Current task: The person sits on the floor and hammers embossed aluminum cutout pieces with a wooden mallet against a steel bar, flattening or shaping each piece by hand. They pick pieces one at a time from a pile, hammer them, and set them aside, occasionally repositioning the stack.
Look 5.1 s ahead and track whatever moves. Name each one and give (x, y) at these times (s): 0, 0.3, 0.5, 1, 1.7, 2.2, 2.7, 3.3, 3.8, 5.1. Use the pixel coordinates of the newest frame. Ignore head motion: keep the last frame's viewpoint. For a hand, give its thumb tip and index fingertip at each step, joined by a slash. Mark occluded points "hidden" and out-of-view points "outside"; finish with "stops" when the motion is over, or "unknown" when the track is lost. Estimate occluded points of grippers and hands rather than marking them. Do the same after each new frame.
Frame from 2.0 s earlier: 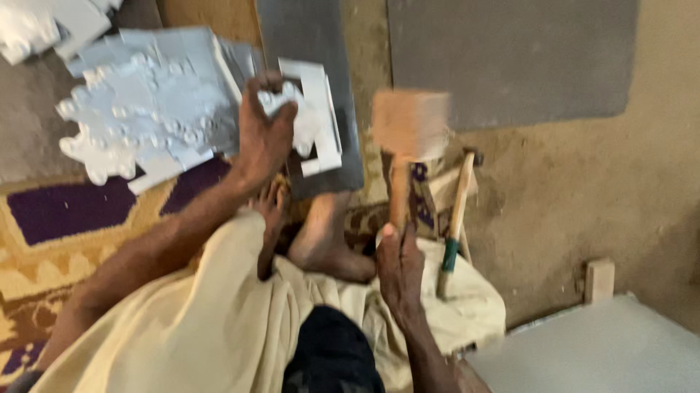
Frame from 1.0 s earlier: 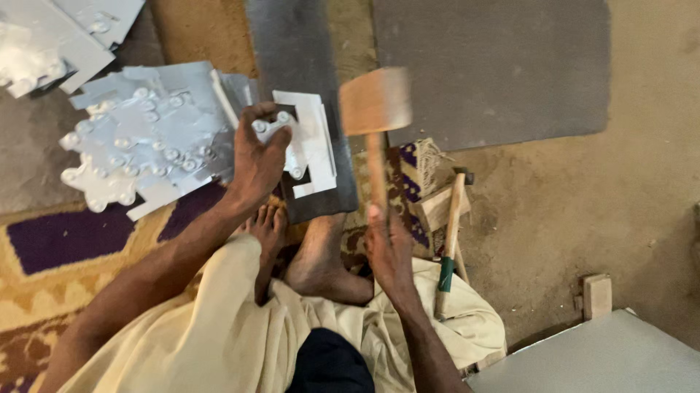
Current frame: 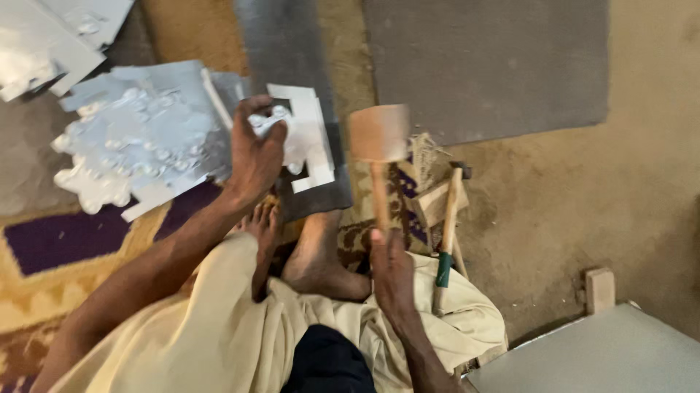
wooden mallet: (378, 148) (365, 164) (400, 171) (372, 117) (386, 144) (393, 167) (404, 137) (382, 73) (351, 115) (380, 176)
embossed aluminum cutout: (300, 136) (301, 136) (301, 137) (301, 136) (298, 138) (298, 138) (305, 135) (309, 130) (306, 131) outside
left hand: (277, 131)/(267, 107) (278, 127)/(268, 103) (279, 130)/(268, 108) (283, 127)/(273, 105) (283, 126)/(270, 107) (288, 132)/(274, 121) (298, 124)/(286, 116) (307, 118)/(296, 115) (298, 117)/(274, 106) (138, 109)/(82, 64)
right hand: (378, 236)/(381, 235) (373, 246)/(376, 248) (376, 241)/(377, 241) (370, 207)/(366, 212) (374, 229)/(377, 229) (389, 244)/(378, 257) (393, 221)/(379, 241) (369, 169)/(361, 177) (363, 194)/(369, 201) (371, 237)/(367, 254)

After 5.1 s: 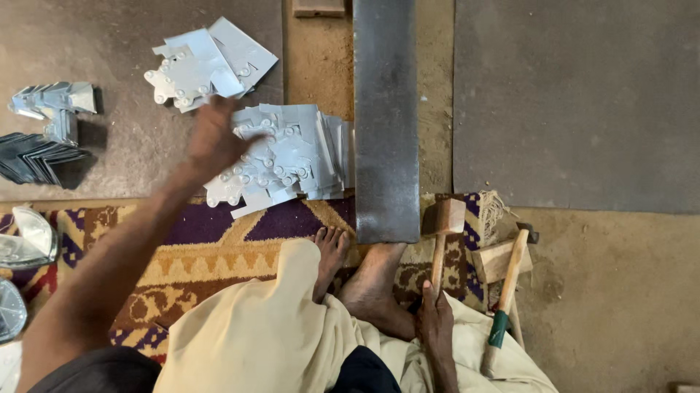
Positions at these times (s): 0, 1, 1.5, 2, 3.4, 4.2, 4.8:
wooden mallet: (446, 226) hidden hidden (449, 219) (453, 140) (444, 186) (467, 148)
embossed aluminum cutout: (282, 147) (294, 144) (286, 123) (358, 148) (377, 154) (380, 159) (378, 160)
left hand: (270, 137)/(243, 102) (267, 128)/(253, 129) (255, 91)/(238, 89) (331, 119)/(326, 112) (368, 150)/(352, 132) (372, 152)/(357, 133) (366, 160)/(352, 144)

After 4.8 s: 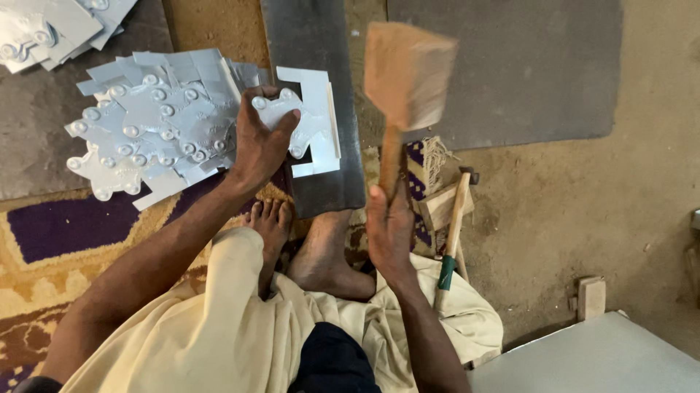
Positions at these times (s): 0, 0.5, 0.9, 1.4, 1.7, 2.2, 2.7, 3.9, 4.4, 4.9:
wooden mallet: (405, 98) (378, 116) (401, 141) (390, 147) (410, 132) (371, 87) (368, 122) (422, 137) (371, 118) (532, 158)
embossed aluminum cutout: (306, 120) (308, 120) (308, 123) (310, 122) (310, 123) (312, 123) (312, 123) (315, 133) stops
left hand: (293, 120)/(273, 101) (295, 115)/(272, 90) (297, 116)/(275, 92) (297, 114)/(272, 89) (297, 118)/(275, 95) (298, 115)/(275, 88) (297, 118)/(275, 95) (301, 128)/(281, 104) (299, 128)/(278, 107) (314, 129)/(283, 112)
right hand: (375, 188)/(372, 190) (381, 207)/(376, 218) (386, 228)/(379, 238) (374, 228)/(375, 239) (374, 211)/(373, 216) (372, 186)/(369, 207) (373, 209)/(375, 209) (388, 217)/(387, 217) (373, 207)/(373, 208) (454, 248)/(430, 258)

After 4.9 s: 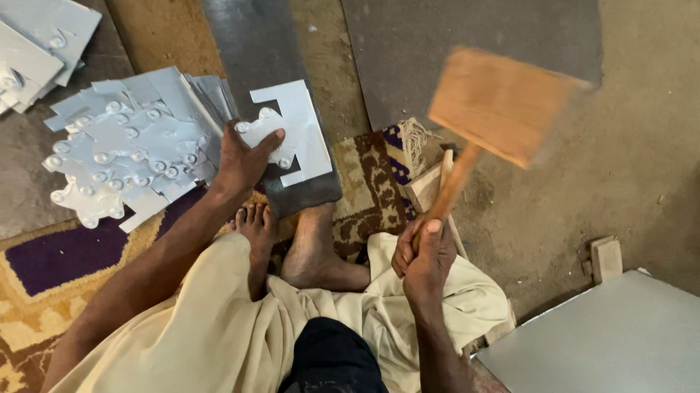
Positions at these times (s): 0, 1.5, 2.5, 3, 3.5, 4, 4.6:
wooden mallet: (494, 122) (387, 127) (368, 169) (368, 170) (368, 169) (368, 168) (380, 96)
embossed aluminum cutout: (290, 134) (265, 139) outside stops
embossed aluminum cutout: hidden (145, 127) (145, 127) (145, 127) (147, 130) (244, 117) (264, 129)
left hand: (280, 129)/(250, 117) (278, 122)/(251, 113) (164, 153)/(114, 113) (133, 142)/(113, 133) (131, 140)/(121, 142) (194, 97)/(192, 100) (255, 116)/(230, 103)
right hand: (431, 225)/(411, 238) (375, 219)/(374, 229) (369, 231)/(364, 244) (368, 231)/(364, 244) (367, 229)/(363, 242) (373, 229)/(371, 247) (353, 200)/(355, 214)

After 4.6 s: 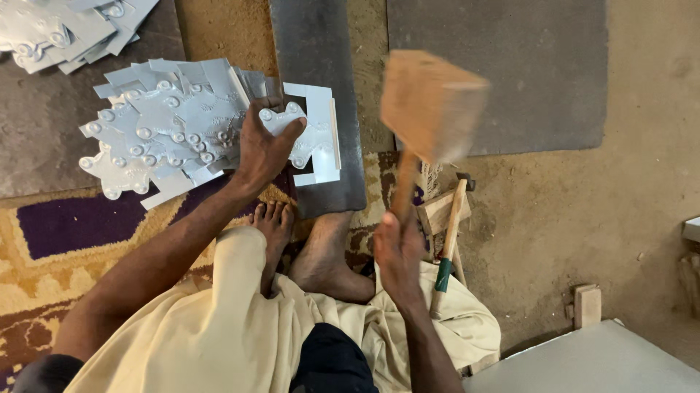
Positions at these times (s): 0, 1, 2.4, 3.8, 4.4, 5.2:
wooden mallet: (427, 122) (441, 158) (429, 144) (364, 116) (508, 156) (416, 76)
embossed aluminum cutout: (310, 133) (314, 136) (317, 136) (319, 133) (336, 136) (334, 133)
left hand: (303, 120)/(279, 103) (299, 128)/(289, 110) (300, 124)/(285, 102) (302, 126)/(283, 106) (311, 131)/(289, 116) (318, 124)/(289, 105)
right hand: (386, 213)/(382, 226) (392, 240)/(384, 253) (390, 230)/(385, 232) (371, 205)/(371, 211) (449, 245)/(424, 254) (404, 193)/(388, 208)

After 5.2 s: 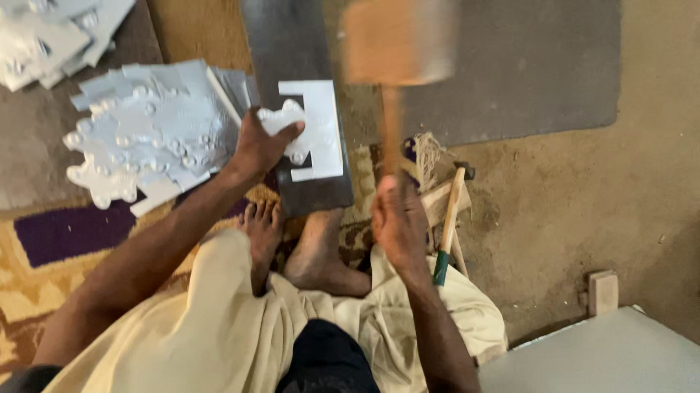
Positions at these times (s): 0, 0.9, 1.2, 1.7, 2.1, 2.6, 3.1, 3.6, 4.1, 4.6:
wooden mallet: (396, 63) (358, 157) (362, 164) (363, 164) (363, 168) (436, 123) (395, 114) (352, 162) (399, 117) (360, 100)
embossed aluminum cutout: (308, 129) (296, 134) (132, 96) (2, 30) stops
embossed aluminum cutout: hidden (178, 112) (178, 112) (178, 112) (177, 66) (289, 131) (290, 132) (293, 133) stops
left hand: (303, 119)/(274, 102) (294, 130)/(269, 120) (163, 61)/(108, 19) (194, 141)/(149, 101) (139, 71)/(126, 72) (283, 125)/(267, 114) (283, 123)/(259, 105) (281, 127)/(262, 108) stops
right hand: (390, 187)/(376, 203) (374, 235)/(374, 232) (363, 236)/(363, 238) (360, 235)/(358, 233) (357, 237)/(354, 244) (404, 235)/(390, 252) (369, 215)/(366, 222) (365, 241)/(366, 243) (371, 216)/(366, 226) (362, 192)/(364, 194)

